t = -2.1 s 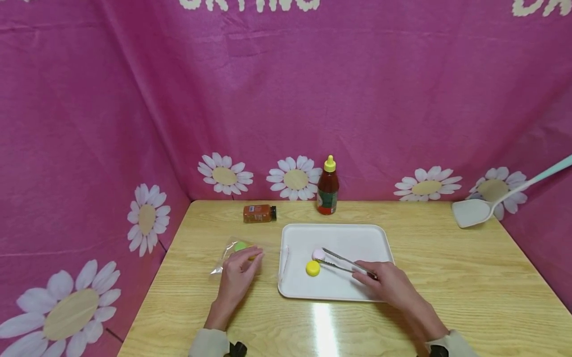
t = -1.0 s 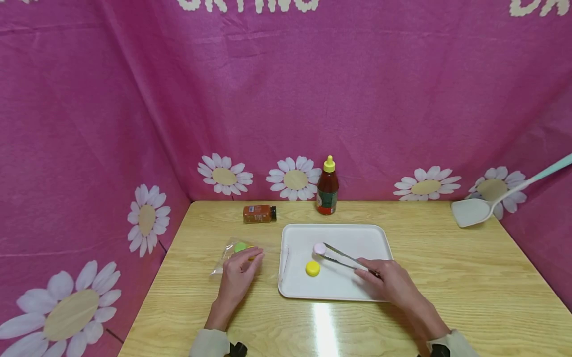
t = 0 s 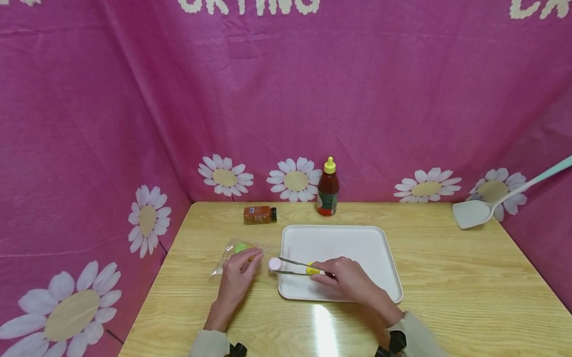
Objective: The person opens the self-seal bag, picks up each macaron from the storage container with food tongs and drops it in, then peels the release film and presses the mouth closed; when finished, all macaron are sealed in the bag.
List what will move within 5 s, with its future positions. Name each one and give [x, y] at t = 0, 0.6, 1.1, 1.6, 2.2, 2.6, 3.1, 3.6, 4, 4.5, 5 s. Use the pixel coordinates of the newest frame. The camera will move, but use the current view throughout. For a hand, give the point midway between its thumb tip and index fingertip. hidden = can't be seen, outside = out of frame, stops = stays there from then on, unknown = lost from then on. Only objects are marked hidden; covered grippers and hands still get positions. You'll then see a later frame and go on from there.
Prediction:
metal food tongs: [302, 269] [288, 272] [287, 272] [297, 269] [325, 273] [340, 273] [341, 276] [340, 277] [338, 273] [318, 266] [298, 264]
pink macaron: [275, 264] [261, 271] stops
yellow macaron: [313, 269] [313, 269] [313, 269] [313, 269] [313, 269] [313, 269] [313, 269] [313, 269] [310, 265] [292, 258] [271, 259]
right hand: [314, 269] [300, 271] [298, 270] [306, 269] [333, 273] [347, 274] [349, 277] [349, 276] [347, 273] [328, 267] [309, 268]

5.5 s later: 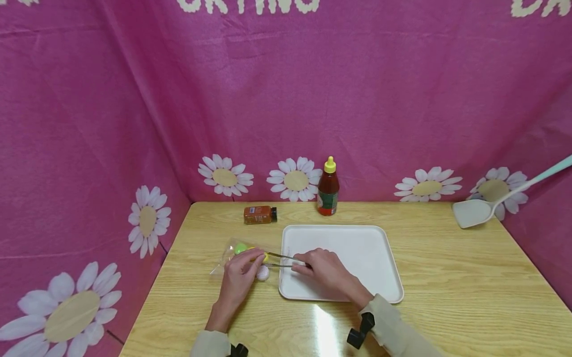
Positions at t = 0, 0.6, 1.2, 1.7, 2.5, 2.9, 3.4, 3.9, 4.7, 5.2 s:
metal food tongs: [286, 262] [281, 260] [298, 265] [341, 266] [427, 257] [426, 256] [425, 261] [430, 270] stops
right hand: [301, 265] [295, 264] [309, 268] [349, 270] [431, 267] [429, 271] [425, 270] [397, 255] [290, 272] [274, 270]

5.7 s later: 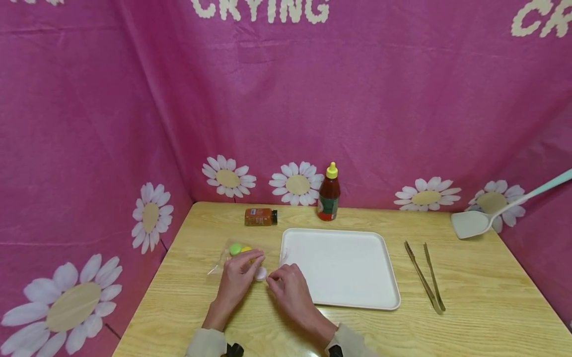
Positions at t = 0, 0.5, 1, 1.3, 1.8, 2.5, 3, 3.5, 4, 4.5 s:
clear self-seal bag: [248, 261] [256, 263] [258, 265] [257, 274] [270, 287] [282, 294] [281, 293] [281, 294] [302, 292] [325, 294]
pink macaron: [261, 274] [261, 274] [264, 274] [265, 281] [279, 292] [293, 297] [293, 298] [293, 298] hidden hidden
yellow macaron: hidden [260, 259] [260, 261] [258, 269] [263, 287] [271, 297] [271, 297] [272, 296] [298, 307] hidden
thin release film strip: hidden hidden hidden hidden hidden [298, 266] [295, 265] [292, 262] [305, 264] [328, 268]
left hand: [268, 253] [275, 235] [282, 246] [276, 247] [271, 255] [275, 262] [275, 262] [273, 260] [279, 264] [301, 270]
right hand: [273, 276] [274, 282] [276, 285] [278, 292] [298, 297] [314, 282] [305, 284] [308, 283] [336, 280] [362, 281]

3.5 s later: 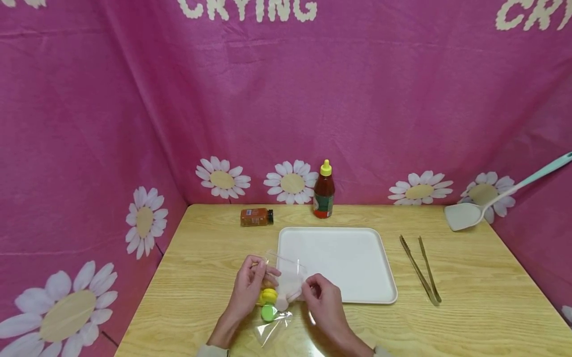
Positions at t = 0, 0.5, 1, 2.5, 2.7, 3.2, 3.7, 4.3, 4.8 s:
clear self-seal bag: [280, 293] [300, 290] [323, 291] [327, 288] [327, 287] [324, 287] [317, 294] stops
yellow macaron: [270, 296] [296, 305] hidden hidden hidden hidden hidden hidden hidden
thin release film strip: [290, 261] [302, 262] [325, 265] [330, 251] [329, 250] [324, 247] hidden hidden hidden
left hand: [270, 260] [276, 263] [298, 268] [304, 254] [304, 253] [304, 252] [305, 253] stops
right hand: [306, 281] [333, 276] [359, 276] [357, 257] [357, 256] [343, 243] [304, 253] stops

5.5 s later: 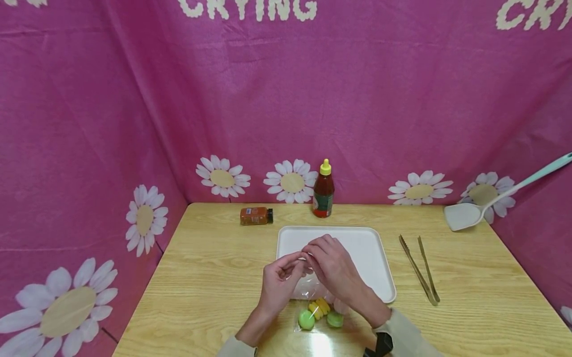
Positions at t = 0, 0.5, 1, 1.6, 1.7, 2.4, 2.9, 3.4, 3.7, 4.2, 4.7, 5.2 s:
thin release film strip: hidden [305, 255] [315, 247] [324, 247] [326, 246] [343, 241] [353, 239] [364, 238] [368, 238] [379, 238] [416, 227] hidden
left hand: [308, 254] [308, 254] [305, 251] [300, 255] [299, 255] [294, 253] stops
right hand: [305, 250] [308, 250] [316, 245] [333, 240] [337, 240] [360, 236] [373, 234] [389, 230] [395, 229] [412, 228] [430, 225] [396, 228]

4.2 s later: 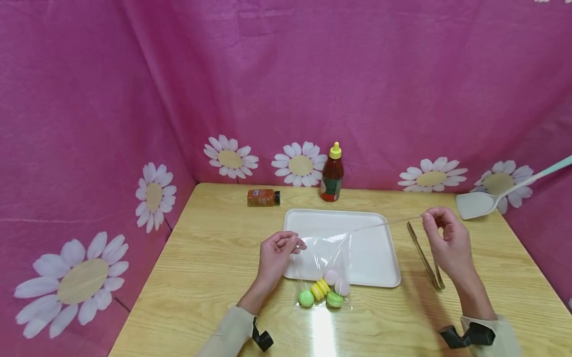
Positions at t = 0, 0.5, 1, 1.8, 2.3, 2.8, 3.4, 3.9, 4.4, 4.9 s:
thin release film strip: [387, 223] [426, 214] hidden hidden hidden hidden hidden hidden hidden hidden
right hand: [422, 215] [441, 212] [405, 214] [343, 228] [340, 235] [348, 236] [351, 238] [354, 241] [352, 241] [341, 242]

